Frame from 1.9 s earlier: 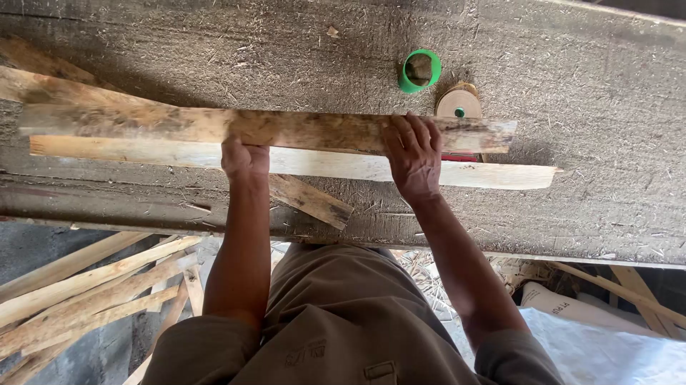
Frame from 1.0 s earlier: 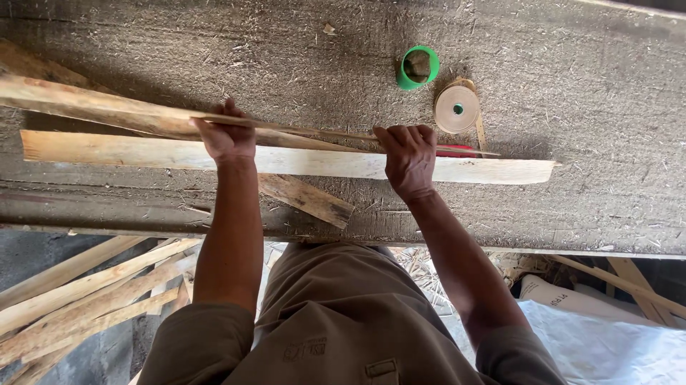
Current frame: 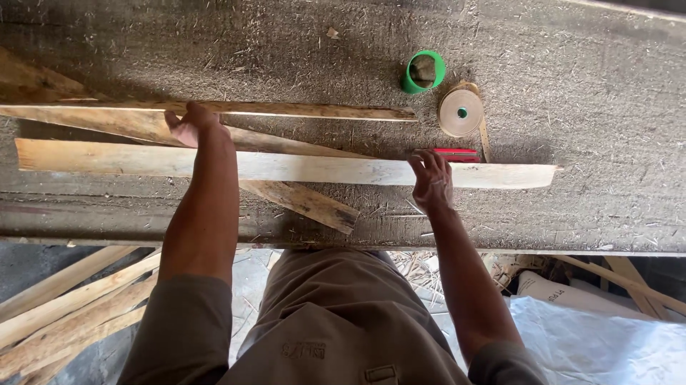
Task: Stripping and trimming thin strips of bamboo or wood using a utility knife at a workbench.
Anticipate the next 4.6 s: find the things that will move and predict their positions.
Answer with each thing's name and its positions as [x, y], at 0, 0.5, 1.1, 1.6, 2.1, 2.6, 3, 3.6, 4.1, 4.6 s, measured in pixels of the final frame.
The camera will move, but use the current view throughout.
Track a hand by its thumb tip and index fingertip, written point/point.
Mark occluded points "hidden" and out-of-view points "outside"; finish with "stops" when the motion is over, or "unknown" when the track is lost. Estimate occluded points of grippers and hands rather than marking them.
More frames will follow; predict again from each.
brown mottled wood strip: [182, 107] [179, 105] [175, 103] [200, 115] [169, 164] [117, 229] [117, 228] [108, 216] [109, 205] [95, 212]
red utility knife: [452, 155] [451, 155] [440, 167] [383, 229] [360, 230] [354, 251] [317, 278] [333, 246] [327, 231] [280, 209]
left hand: [185, 106]/[170, 107] [179, 101]/[159, 106] [190, 110]/[173, 107] [209, 117]/[195, 114] [161, 167]/[155, 162] [152, 222]/[148, 224] [148, 214]/[143, 213] [177, 206]/[124, 194] [181, 208]/[153, 186] [179, 210]/[152, 189]
right hand: [425, 170]/[407, 158] [445, 163]/[432, 150] [436, 159]/[437, 163] [382, 223]/[392, 196] [372, 214]/[387, 197] [379, 219]/[373, 213] [347, 244]/[350, 246] [352, 217]/[356, 217] [341, 214]/[357, 205] [313, 193]/[323, 179]

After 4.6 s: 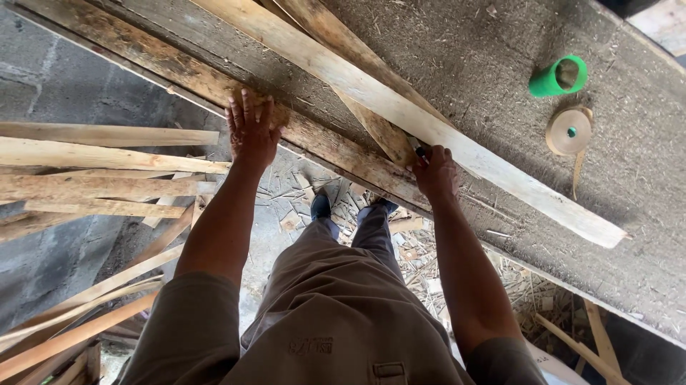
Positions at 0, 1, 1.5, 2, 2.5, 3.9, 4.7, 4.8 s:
brown mottled wood strip: [220, 91] [217, 93] [213, 95] [210, 87] [205, 82] [216, 103] stops
wood strip with dark spots: [359, 112] [362, 111] [361, 110] [360, 108] [351, 83] [307, 111] [305, 116] [307, 117]
red utility knife: [423, 157] [410, 155] [421, 149] [427, 148] [428, 156] [418, 204] [476, 232] [476, 246]
left hand: [284, 125]/[269, 94] [284, 131]/[267, 99] [289, 136]/[263, 94] [291, 135]/[264, 92] [289, 129]/[263, 88] [324, 107]/[308, 112] [315, 106]/[315, 110] [315, 107]/[316, 110]
right hand: [414, 162]/[428, 152] [398, 158]/[417, 138] [407, 155]/[424, 137] [411, 161]/[425, 137] [425, 154]/[421, 154] [405, 204]/[391, 203] [465, 223]/[452, 220] [467, 238]/[451, 230]

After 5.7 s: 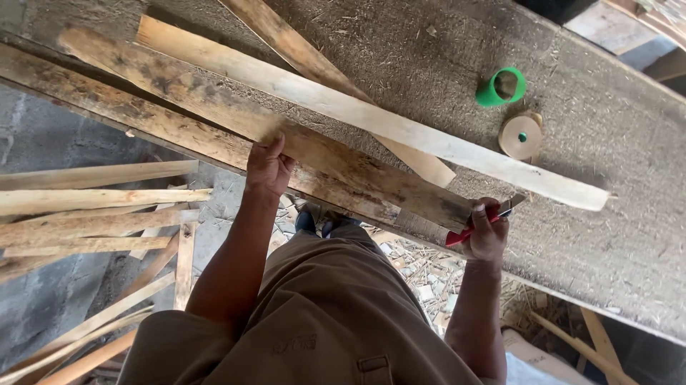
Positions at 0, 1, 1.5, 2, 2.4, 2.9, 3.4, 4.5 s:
pale wood strip with orange end: [370, 118] [370, 118] [370, 118] [370, 118] [370, 118] [370, 118] [370, 118] [385, 137]
wood strip with dark spots: [273, 130] [272, 65] outside outside outside outside outside outside
red utility knife: [482, 222] [480, 182] [461, 108] [443, 62] [442, 61] [436, 134] [428, 174] [435, 203]
left hand: [280, 133]/[280, 131] [280, 70]/[283, 77] outside outside outside outside outside [359, 143]/[376, 123]
right hand: [478, 206]/[476, 206] [498, 158]/[478, 149] [457, 79]/[477, 67] [439, 34]/[450, 34] [439, 34]/[455, 26] [426, 119]/[431, 110] [413, 165]/[418, 155] [428, 201]/[435, 194]

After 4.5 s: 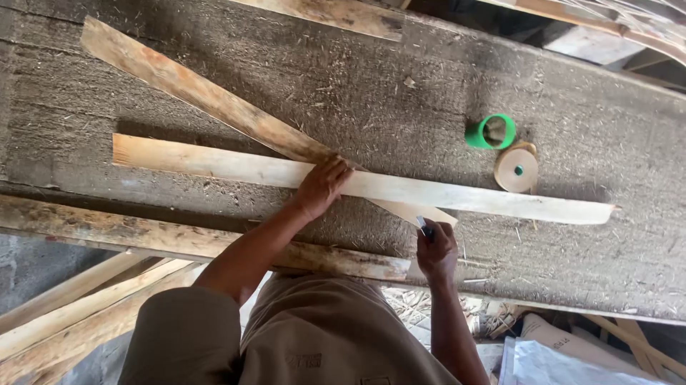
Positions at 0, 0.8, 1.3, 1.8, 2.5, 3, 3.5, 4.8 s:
pale wood strip with orange end: [362, 184] [362, 183] [368, 185] [372, 188] [422, 205] [430, 210] [470, 209] [504, 209]
red utility knife: [428, 231] [445, 225] [443, 198] [458, 196] [516, 237] [522, 244] [537, 233] [536, 222]
left hand: [341, 187]/[352, 166] [337, 175]/[340, 176] [337, 178]/[342, 176] [317, 172]/[319, 177] [298, 206]/[290, 176] [312, 183]/[315, 183] [337, 231]/[336, 212] [337, 265]/[337, 220]
right hand: [420, 230]/[426, 222] [446, 223]/[445, 215] [437, 201]/[443, 184] [441, 195]/[445, 192] [534, 217]/[533, 213] [548, 223]/[542, 221] [562, 207]/[570, 207] [553, 193]/[551, 195]

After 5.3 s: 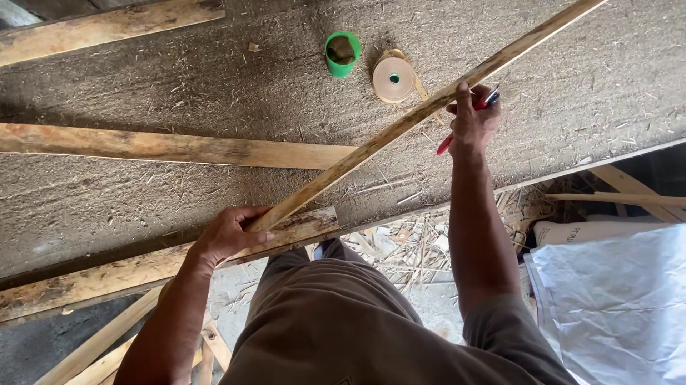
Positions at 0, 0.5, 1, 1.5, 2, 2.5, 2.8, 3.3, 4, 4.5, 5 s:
pale wood strip with orange end: [397, 129] [377, 159] [338, 174] [306, 171] [318, 169] [325, 152] [331, 156] [350, 156] [365, 152] [392, 145] [383, 149]
red utility knife: [467, 121] [448, 142] [397, 158] [378, 197] [443, 210] [456, 165] [460, 170] [460, 170] [460, 170] [458, 167] [490, 175]
left hand: [271, 240]/[272, 212] [253, 243]/[260, 225] [213, 231]/[205, 234] [192, 214]/[170, 217] [246, 189]/[229, 174] [405, 152]/[402, 121] [398, 159]/[392, 126] [390, 164]/[388, 131] [388, 153]/[386, 145] [444, 128]/[447, 126] [400, 144]/[396, 134]
right hand: [461, 85]/[467, 89] [439, 117]/[456, 118] [387, 138]/[404, 139] [368, 185]/[376, 180] [433, 198]/[436, 200] [457, 162]/[455, 148] [529, 115]/[538, 108] [556, 90]/[546, 95] [581, 101]/[579, 94] [474, 176]/[460, 161] [497, 184]/[499, 178]

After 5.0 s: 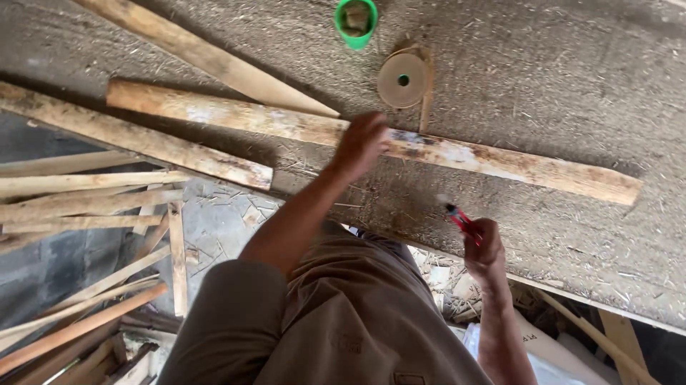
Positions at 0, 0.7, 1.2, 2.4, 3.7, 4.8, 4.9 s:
brown mottled wood strip: [91, 126] [91, 126] [91, 126] [91, 126] [91, 126] [99, 102] [98, 98]
pale wood strip with orange end: [370, 139] [296, 124] [292, 177] [547, 268] [516, 285] [467, 298] [467, 298]
red utility knife: [463, 221] [406, 227] [406, 216] [563, 287] [448, 240] [325, 156] [309, 154]
left hand: [391, 143]/[388, 130] [241, 104]/[238, 89] [305, 172]/[299, 146] [343, 207]/[346, 192] [284, 169]/[267, 145] [225, 158]/[189, 125] [226, 158]/[190, 125]
right hand: [461, 232]/[467, 227] [383, 213]/[374, 226] [373, 202]/[405, 194] [546, 264]/[566, 275] [453, 248]/[451, 224] [323, 165]/[330, 159] [302, 160]/[305, 142]

